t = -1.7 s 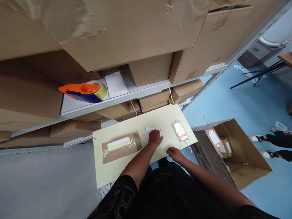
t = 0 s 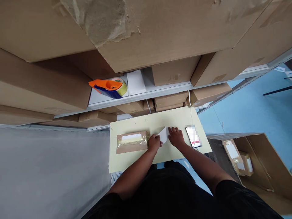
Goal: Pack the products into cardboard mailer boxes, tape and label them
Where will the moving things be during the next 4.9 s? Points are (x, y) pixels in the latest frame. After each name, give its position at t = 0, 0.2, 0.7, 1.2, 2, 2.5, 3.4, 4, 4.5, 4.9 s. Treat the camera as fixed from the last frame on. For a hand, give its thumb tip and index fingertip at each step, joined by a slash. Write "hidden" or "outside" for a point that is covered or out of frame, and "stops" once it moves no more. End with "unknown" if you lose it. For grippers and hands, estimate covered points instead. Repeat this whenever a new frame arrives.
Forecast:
white shipping label: (162, 136) (161, 138) (147, 147) (143, 144) (136, 151) (126, 169) (129, 168) (130, 171) (131, 170) (131, 169)
left hand: (159, 135)/(160, 138) (158, 139)/(158, 142) (144, 149)/(144, 154) (120, 158)/(123, 157) (122, 168)/(125, 170) (105, 167)/(110, 168) (110, 170)/(112, 171) (111, 173)/(114, 173) (112, 172)/(116, 173) (114, 170)/(116, 170)
right hand: (170, 135)/(169, 127) (170, 135)/(169, 127) (158, 151)/(157, 136) (138, 150)/(141, 147) (129, 155)/(133, 150) (121, 167)/(123, 158) (123, 164)/(127, 157) (122, 167)/(128, 162) (123, 166)/(129, 161) (124, 165)/(129, 160)

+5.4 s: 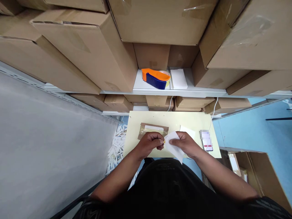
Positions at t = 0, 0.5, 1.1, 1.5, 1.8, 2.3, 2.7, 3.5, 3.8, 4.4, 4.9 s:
taped brown cardboard mailer box: (153, 130) (153, 130) (153, 130) (153, 130) (153, 130) (153, 130) (153, 130) (153, 130) (154, 133) (155, 132) (182, 130)
white shipping label: (174, 146) (173, 144) (172, 144) (162, 135) (162, 143) (159, 132) (152, 140) (156, 136) (154, 133) (156, 131) (181, 128)
label backing paper: hidden hidden hidden hidden (160, 145) (111, 147) hidden hidden hidden hidden hidden
left hand: (164, 141)/(163, 144) (163, 139)/(162, 142) (164, 141)/(164, 142) (161, 138)/(160, 141) (158, 142)/(158, 146) (104, 155)/(105, 156) (140, 142)/(141, 142) (149, 135)/(148, 140) (148, 132)/(146, 131) (145, 134)/(145, 130) (171, 130)/(169, 124)
right hand: (169, 141)/(168, 140) (169, 139)/(168, 138) (167, 138)/(166, 138) (163, 139)/(164, 137) (164, 138)/(163, 141) (165, 129)/(165, 131) (158, 138)/(158, 139) (164, 136)/(166, 142) (162, 135)/(164, 133) (169, 132)/(169, 131) (206, 133)/(198, 130)

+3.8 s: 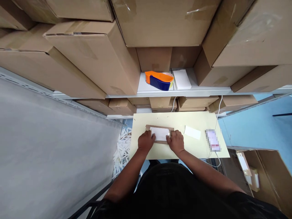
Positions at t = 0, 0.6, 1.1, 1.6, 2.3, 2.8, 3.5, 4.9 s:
taped brown cardboard mailer box: (159, 134) (161, 133) (188, 129) (234, 130) outside outside hidden hidden
white shipping label: (160, 134) (161, 132) (187, 128) (231, 129) outside outside hidden hidden
left hand: (153, 134)/(151, 133) (152, 135)/(151, 132) (178, 131)/(175, 124) (230, 132)/(219, 122) outside outside (216, 173)/(209, 166) (138, 184)/(138, 179)
right hand: (168, 135)/(170, 134) (175, 132)/(175, 132) (213, 131)/(204, 129) (267, 136)/(247, 132) outside outside (258, 154)/(242, 149) (155, 139)/(153, 137)

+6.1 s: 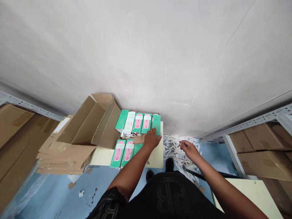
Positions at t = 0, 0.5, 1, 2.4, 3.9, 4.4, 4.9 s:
green product carton: (156, 123) (157, 121) (154, 120) (187, 150) outside outside outside
left hand: (160, 136)/(155, 128) (162, 131)/(152, 122) (159, 128)/(149, 120) (172, 149)/(175, 149) outside outside outside
right hand: (180, 144)/(178, 143) (175, 132)/(174, 134) (161, 124)/(161, 128) (186, 153)/(188, 150) outside outside unknown

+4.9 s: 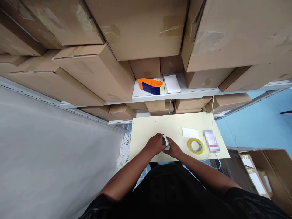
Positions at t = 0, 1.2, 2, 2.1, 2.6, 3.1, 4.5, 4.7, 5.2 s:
green product carton: (166, 143) (164, 143) hidden hidden hidden hidden hidden hidden (161, 153)
mint green bottle: hidden (143, 146) (164, 140) (166, 141) (174, 147) (160, 160) (154, 167) (154, 170) (175, 147)
left hand: (164, 146)/(164, 139) (134, 159)/(139, 150) (159, 146)/(164, 139) (158, 144)/(168, 141) (171, 158)/(170, 148) (156, 176)/(159, 157) (144, 177)/(161, 162) (145, 178)/(165, 169) (158, 151)/(154, 150)

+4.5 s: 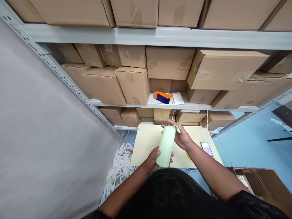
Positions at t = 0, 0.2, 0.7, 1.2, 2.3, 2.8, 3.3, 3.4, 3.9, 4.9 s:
green product carton: hidden hidden (166, 148) (166, 150) (169, 150) (170, 148) (169, 147) (169, 148) (170, 148) (144, 128)
mint green bottle: (166, 146) (167, 146) (181, 137) (173, 142) (169, 148) (170, 148) (168, 146) (168, 147) (169, 148) (144, 127)
left hand: (159, 151)/(170, 147) (161, 151)/(173, 151) (164, 146)/(161, 146) (164, 147)/(162, 150) (165, 149)/(166, 149) (165, 150)/(167, 149) (166, 154)/(163, 147) (167, 155)/(164, 147) (168, 155)/(165, 146) (145, 133)/(143, 127)
right hand: (179, 122)/(168, 122) (177, 128)/(168, 124) (186, 130)/(190, 123) (176, 139)/(180, 131) (173, 155)/(173, 147) (172, 154)/(173, 146) (175, 149)/(174, 147) (175, 151)/(173, 149) (171, 156)/(170, 151) (145, 135)/(148, 130)

